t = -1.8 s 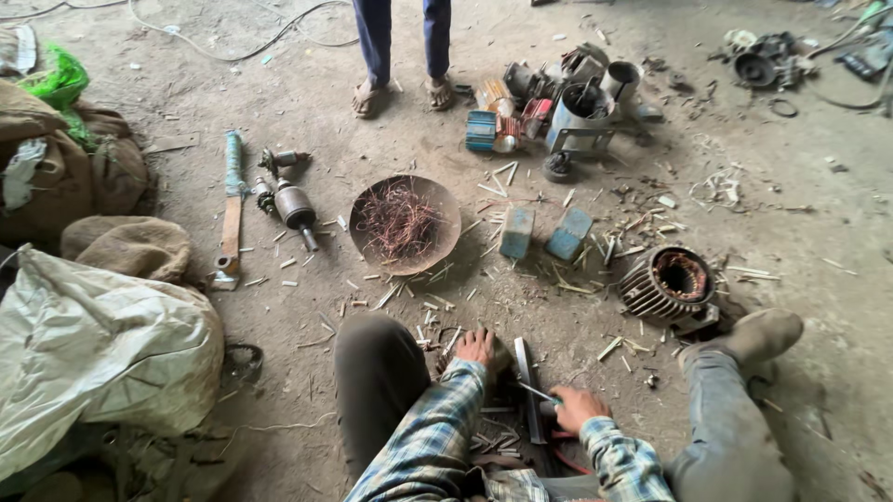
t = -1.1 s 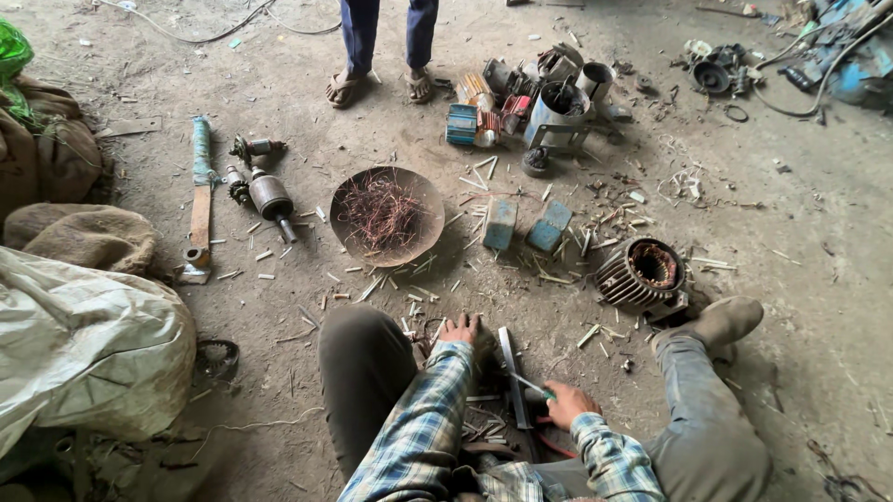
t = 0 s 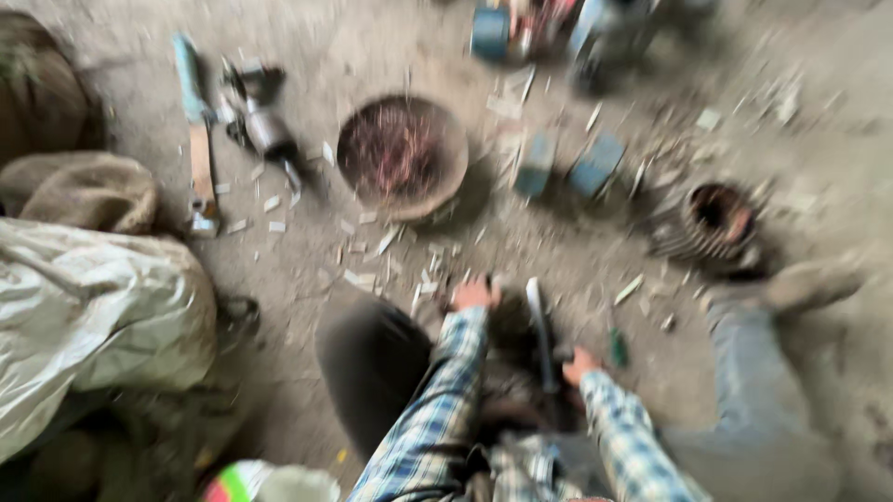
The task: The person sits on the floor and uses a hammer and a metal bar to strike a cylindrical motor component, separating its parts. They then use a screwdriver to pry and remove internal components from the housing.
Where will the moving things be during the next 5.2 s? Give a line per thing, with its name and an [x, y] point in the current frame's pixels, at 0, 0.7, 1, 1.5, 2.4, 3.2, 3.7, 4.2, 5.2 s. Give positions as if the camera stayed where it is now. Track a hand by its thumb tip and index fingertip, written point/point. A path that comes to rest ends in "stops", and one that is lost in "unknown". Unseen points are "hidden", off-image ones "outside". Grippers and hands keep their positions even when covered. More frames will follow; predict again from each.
flat metal bar: [541, 335] [517, 281] [523, 280] [490, 223] [524, 254] [515, 278] [529, 266] [540, 258] [490, 322]
left hand: [500, 284]/[482, 270] [480, 293]/[467, 272] [483, 300]/[476, 283] [483, 297]/[476, 286] [479, 297]/[466, 278] [479, 297]/[464, 278] [477, 298]/[469, 281] stops
right hand: [555, 356]/[566, 330] [536, 372]/[555, 346] [549, 364]/[561, 342] [543, 318]/[545, 322] [556, 330]/[558, 322] [541, 340]/[539, 336] [541, 333]/[541, 331] [548, 338]/[547, 334] [535, 356]/[531, 347]

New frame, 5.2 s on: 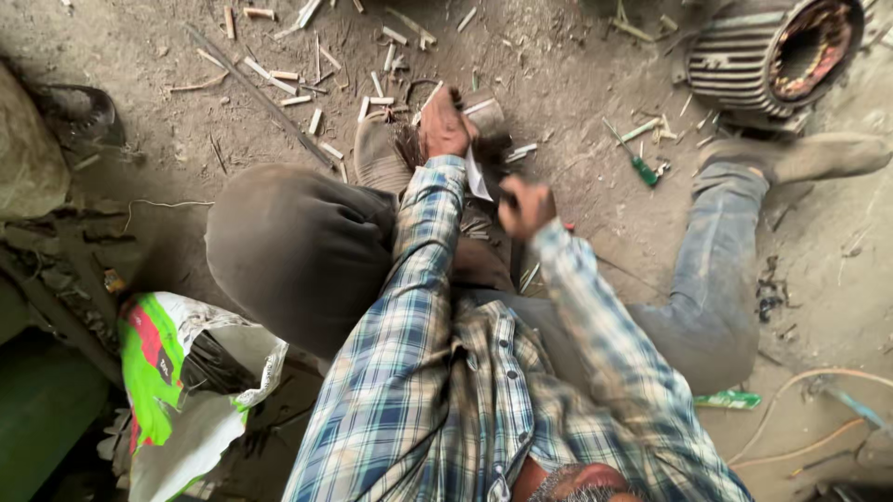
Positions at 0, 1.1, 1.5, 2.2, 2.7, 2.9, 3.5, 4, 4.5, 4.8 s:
flat metal bar: [479, 179] [563, 139] stops
steel-headed hammer: [516, 251] [523, 219] [543, 204] [638, 147] [588, 153] [645, 140] [608, 63] [531, 146] [604, 157] [609, 186]
cylindrical motor component with copper windings: [470, 127] [466, 131] [480, 133] [489, 142] [483, 153] [482, 129] [465, 105] [484, 140] stops
left hand: [457, 111]/[450, 88] [448, 108]/[448, 89] [467, 117]/[460, 96] [487, 125]/[479, 100] [485, 125]/[466, 96] [481, 121]/[473, 101] [479, 123]/[470, 102] [485, 145]/[480, 123] [485, 155]/[480, 130] [475, 138]/[462, 112]
right hand: [510, 199]/[508, 188] [513, 234]/[530, 226] [535, 211]/[542, 211] [622, 150]/[636, 143] [584, 168]/[599, 152] [623, 157]/[642, 156] [603, 140]/[627, 113] [549, 161]/[552, 141] [583, 179]/[592, 162] [586, 196]/[601, 176]

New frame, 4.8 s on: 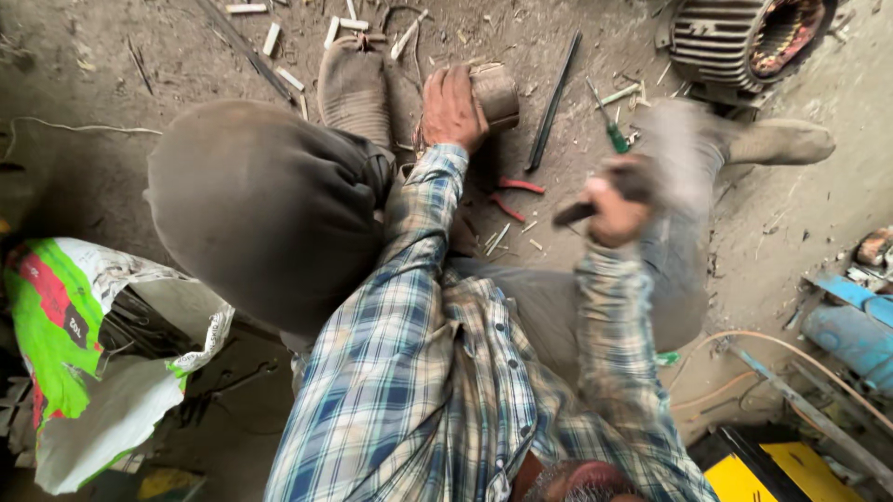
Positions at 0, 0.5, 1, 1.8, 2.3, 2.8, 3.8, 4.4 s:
green-handled screwdriver: [608, 121] [608, 121] [608, 121] [608, 121] [608, 121] [608, 121] [603, 104] [549, 133]
steel-headed hammer: [635, 174] [644, 71] [567, 156] [555, 123] [606, 166] [554, 215] stops
cylindrical motor component with copper windings: [481, 100] [481, 100] [480, 124] [482, 106] [488, 84] [481, 58] [489, 47] [487, 56]
left hand: [473, 100]/[463, 67] [477, 123]/[468, 84] [478, 127]/[472, 92] [476, 117]/[469, 78] [479, 64]/[471, 43] [492, 51]/[479, 17] [495, 38]/[485, 8] [499, 38]/[485, 12]
right hand: [600, 179]/[618, 160] [616, 117]/[626, 107] [552, 146]/[558, 133] [561, 148]/[566, 135] [576, 185]/[594, 181] [541, 154]/[565, 137] [597, 122]/[603, 112] [549, 151]/[547, 138]

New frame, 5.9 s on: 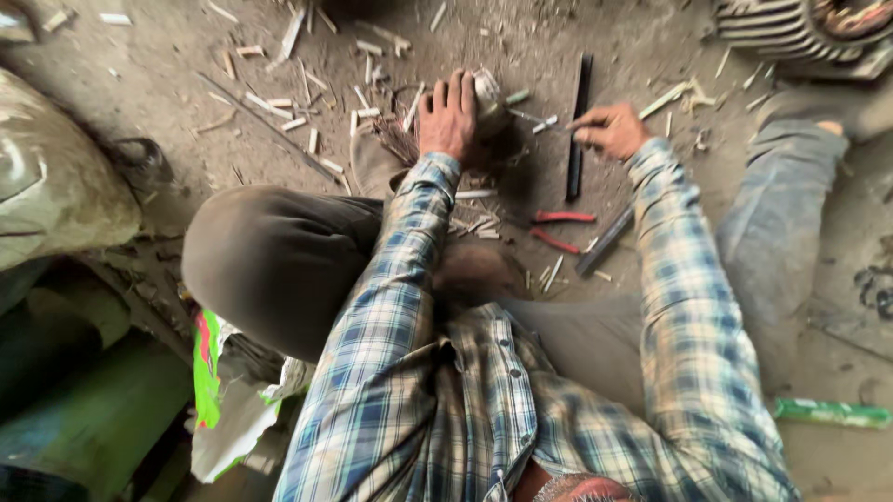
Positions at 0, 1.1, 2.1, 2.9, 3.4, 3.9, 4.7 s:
green-handled screwdriver: [561, 127] [534, 102] [556, 137] [530, 127] [521, 98] [550, 100] [579, 142]
cylindrical motor component with copper windings: [469, 106] [476, 100] [477, 109] [484, 115] [486, 119] [485, 120] [495, 128]
left hand: [464, 105]/[463, 68] [469, 109]/[471, 75] [465, 109]/[466, 76] [479, 112]/[479, 79] [486, 117]/[484, 81] [480, 109]/[477, 79] [494, 127]/[484, 86]
right hand: [580, 135]/[573, 129] [542, 122]/[554, 103] [564, 166]/[573, 149] [546, 150]/[548, 136] [539, 88]/[541, 79] [565, 101]/[569, 89] [589, 156]/[596, 144]

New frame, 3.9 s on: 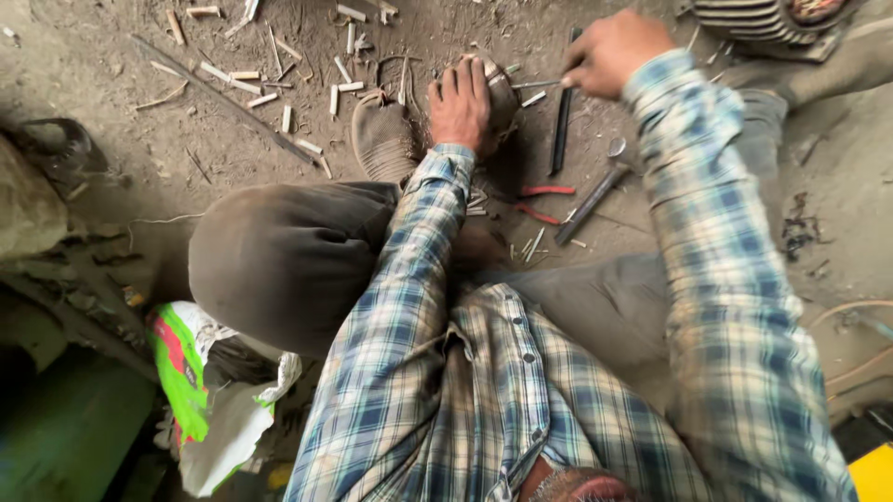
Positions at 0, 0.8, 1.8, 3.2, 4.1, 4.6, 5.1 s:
green-handled screwdriver: [557, 82] [597, 133] [559, 125] [557, 125] [564, 123] [567, 122] [570, 137]
cylindrical motor component with copper windings: [481, 100] [493, 110] [500, 105] [494, 92] [482, 107] [485, 106] [486, 101]
left hand: [475, 89]/[473, 55] [491, 108]/[482, 64] [501, 127]/[484, 70] [499, 129]/[475, 54] [478, 119]/[464, 68] [484, 154]/[471, 66] [485, 149]/[472, 61]
right hand: [573, 84]/[575, 70] [605, 148]/[613, 135] [565, 142]/[574, 141] [559, 145]/[572, 149] [545, 141]/[547, 146] [593, 130]/[587, 122] [580, 160]/[590, 140]

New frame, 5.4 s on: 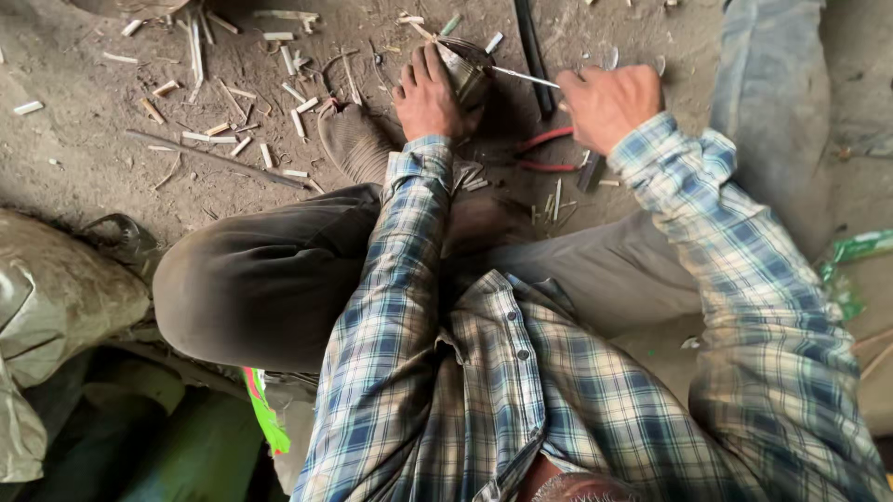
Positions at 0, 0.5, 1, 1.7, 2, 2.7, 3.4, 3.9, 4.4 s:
green-handled screwdriver: [547, 82] [524, 80] [529, 81] [531, 84] [514, 84] [519, 90] [554, 85] [508, 98] [531, 82]
left hand: [478, 113]/[422, 42] [476, 106]/[420, 39] [480, 105]/[427, 40] [483, 111]/[433, 43] [473, 101]/[433, 49] [470, 122]/[419, 38] [456, 137]/[424, 50] [468, 112]/[421, 32] [446, 137]/[416, 42]
right hand: [570, 104]/[579, 96] [545, 95]/[549, 96] [552, 100]/[559, 107] [554, 116]/[559, 107] [524, 107]/[530, 108] [539, 112]/[541, 107] [585, 96]/[574, 77] [530, 121]/[525, 110] [573, 94]/[549, 81]

